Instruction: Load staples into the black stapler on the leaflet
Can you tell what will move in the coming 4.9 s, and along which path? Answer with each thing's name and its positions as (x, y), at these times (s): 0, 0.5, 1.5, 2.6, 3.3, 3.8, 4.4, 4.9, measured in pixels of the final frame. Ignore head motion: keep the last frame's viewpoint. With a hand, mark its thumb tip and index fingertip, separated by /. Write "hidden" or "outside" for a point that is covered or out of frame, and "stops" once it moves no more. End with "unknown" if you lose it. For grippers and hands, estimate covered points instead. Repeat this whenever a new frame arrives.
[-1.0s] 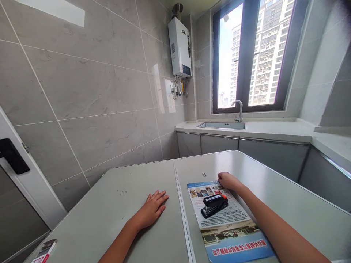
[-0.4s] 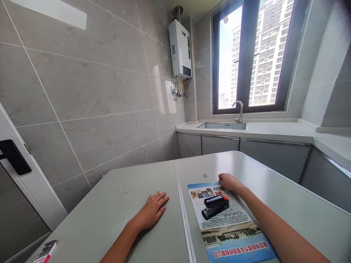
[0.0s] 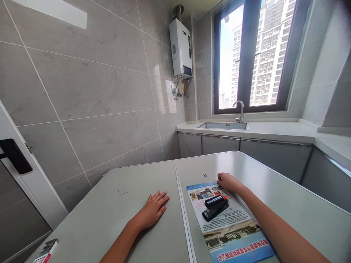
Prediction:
black stapler: (215, 207) (215, 208) (184, 214) (153, 217) stops
blue and white printed leaflet: (225, 220) (225, 220) (196, 230) (160, 231) stops
left hand: (166, 207)/(170, 197) (166, 207)/(171, 197) (168, 200)/(170, 195) (145, 193)/(148, 194) stops
right hand: (219, 182)/(219, 182) (227, 215)/(209, 201) (189, 224)/(181, 211) (175, 184)/(174, 186) (174, 185)/(175, 184) (176, 182)/(176, 184) (174, 184)/(176, 184) (174, 186)/(172, 185)

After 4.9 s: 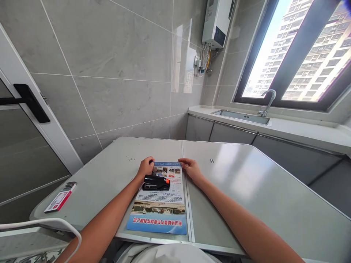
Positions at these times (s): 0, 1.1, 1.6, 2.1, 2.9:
small strip of staples: (212, 161) (212, 161) (190, 159) (171, 158) (165, 161)
right hand: (180, 163)/(178, 161) (196, 161)/(192, 158) (211, 163)/(206, 160) (169, 157)/(170, 155) (217, 166)/(218, 171)

